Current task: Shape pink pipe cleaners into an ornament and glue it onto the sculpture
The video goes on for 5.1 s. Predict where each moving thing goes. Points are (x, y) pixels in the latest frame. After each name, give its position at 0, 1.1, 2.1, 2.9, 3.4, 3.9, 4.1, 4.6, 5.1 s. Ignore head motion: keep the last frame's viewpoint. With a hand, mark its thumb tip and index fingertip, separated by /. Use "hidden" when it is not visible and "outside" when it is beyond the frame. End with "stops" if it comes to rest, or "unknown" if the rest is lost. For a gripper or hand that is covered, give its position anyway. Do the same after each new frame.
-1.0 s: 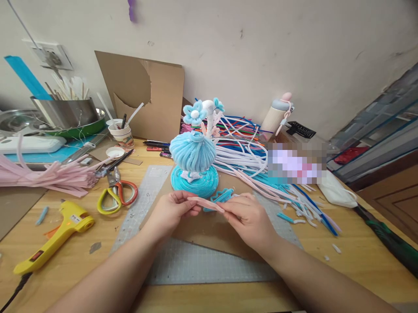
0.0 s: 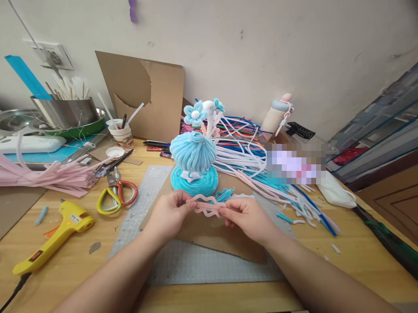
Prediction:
left hand: (199, 200)/(197, 207) (199, 197)/(197, 205) (219, 219)/(216, 227) (219, 216)/(215, 219) (215, 209)/(213, 214) (212, 211)/(213, 214) (211, 207)/(210, 212) (206, 203)/(205, 210) (205, 201)/(203, 210)
right hand: (219, 209)/(225, 223) (215, 209)/(223, 220) (216, 210)/(216, 221) (214, 214)/(215, 222) (212, 216)/(216, 224) (211, 217)/(210, 226) (212, 217)/(215, 227) (213, 220)/(219, 229) (213, 221)/(218, 230)

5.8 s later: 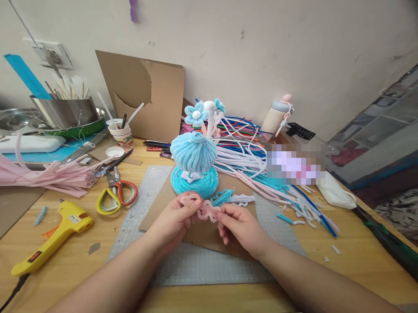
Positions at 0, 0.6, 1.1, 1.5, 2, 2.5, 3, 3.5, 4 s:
pink zigzag pipe cleaner ornament: (204, 210) (203, 210) (211, 231) (199, 253) (199, 251) (199, 256) (200, 209) (205, 210) (206, 205)
left hand: (204, 199)/(206, 205) (203, 200)/(200, 206) (214, 226)/(214, 230) (220, 237)/(212, 245) (219, 236)/(214, 243) (220, 244)/(213, 250) (193, 188)/(196, 194) (218, 221)/(215, 231) (210, 208)/(211, 214)
right hand: (215, 212)/(219, 225) (212, 215)/(215, 227) (211, 226)/(217, 234) (212, 238)/(219, 235) (217, 238)/(218, 239) (215, 244)/(216, 239) (214, 215)/(216, 223) (207, 229)/(206, 238) (211, 220)/(214, 231)

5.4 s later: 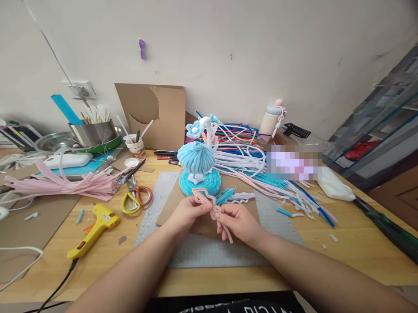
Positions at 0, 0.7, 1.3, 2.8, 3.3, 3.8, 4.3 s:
pink zigzag pipe cleaner ornament: (207, 203) (211, 203) (211, 206) (210, 202) (208, 203) (216, 232) (212, 234)
left hand: (213, 204)/(215, 212) (200, 193)/(200, 197) (200, 196)/(197, 200) (209, 201)/(213, 199) (212, 201)/(209, 201) (217, 233)/(216, 231) (218, 239)/(215, 237)
right hand: (214, 214)/(217, 223) (217, 209)/(220, 218) (220, 210)/(221, 216) (215, 211)/(220, 220) (214, 210)/(216, 219) (216, 235)/(221, 238) (215, 235)/(221, 240)

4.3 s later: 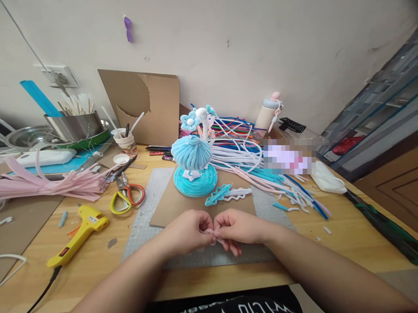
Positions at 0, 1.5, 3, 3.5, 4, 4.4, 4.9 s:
pink zigzag pipe cleaner ornament: (209, 233) (198, 233) (198, 229) (199, 225) (210, 218) (219, 239) (222, 227)
left hand: (216, 239)/(212, 236) (218, 220)/(211, 227) (215, 214)/(210, 220) (212, 207)/(209, 215) (214, 217)/(210, 228) (228, 241)/(215, 249) (225, 230)/(218, 237)
right hand: (212, 234)/(219, 239) (219, 216)/(216, 215) (234, 192)/(234, 191) (222, 206)/(217, 207) (220, 224)/(217, 226) (220, 234)/(224, 232) (217, 221)/(226, 224)

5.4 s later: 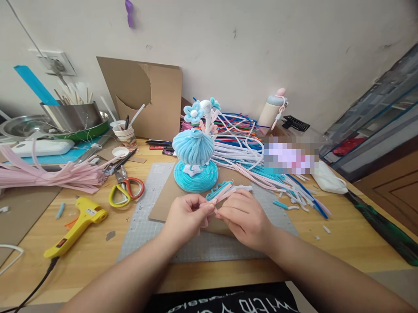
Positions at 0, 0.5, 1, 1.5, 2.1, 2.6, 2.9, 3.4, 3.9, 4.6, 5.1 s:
pink zigzag pipe cleaner ornament: (210, 207) (203, 219) (206, 214) (221, 230) (207, 213) (213, 223) (224, 239) (210, 225) (213, 212) (206, 214) (207, 223)
left hand: (216, 202)/(211, 213) (216, 204)/(213, 213) (215, 205)/(211, 215) (224, 230)/(222, 241) (215, 201)/(212, 208) (214, 221)/(207, 231) (221, 237)/(217, 244) (221, 212)/(217, 221) (219, 206)/(217, 215) (214, 201)/(211, 209) (220, 208)/(215, 217)
right hand: (222, 214)/(217, 220) (222, 210)/(219, 215) (220, 213)/(218, 215) (217, 221)/(226, 224) (221, 209)/(214, 209) (218, 216)/(218, 223) (223, 232)/(224, 236) (222, 211)/(222, 213) (218, 203)/(217, 210) (219, 202)/(217, 204) (218, 208)/(215, 208)

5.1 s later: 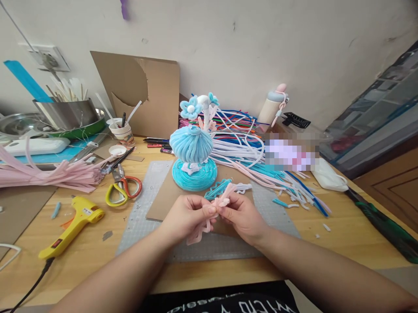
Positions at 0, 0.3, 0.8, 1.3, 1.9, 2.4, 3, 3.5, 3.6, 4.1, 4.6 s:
pink zigzag pipe cleaner ornament: (205, 223) (207, 223) (209, 199) (209, 198) (205, 208) (201, 210) (203, 208) (225, 234) (223, 229) (210, 203) (213, 210)
left hand: (218, 207)/(214, 217) (221, 208)/(215, 219) (213, 200)/(212, 203) (211, 200)/(211, 207) (215, 199)/(211, 209) (212, 198)/(211, 204) (212, 196)/(210, 204) (230, 235)/(231, 243) (230, 232)/(229, 238) (214, 199)/(211, 207) (211, 211)/(212, 218)
right hand: (216, 207)/(214, 208) (216, 205)/(218, 207) (219, 197)/(216, 197) (223, 194)/(218, 189) (224, 189)/(223, 195) (225, 200)/(223, 202) (219, 212)/(215, 216) (223, 222)/(226, 224) (222, 216)/(227, 218) (222, 213)/(218, 218) (221, 211)/(219, 218)

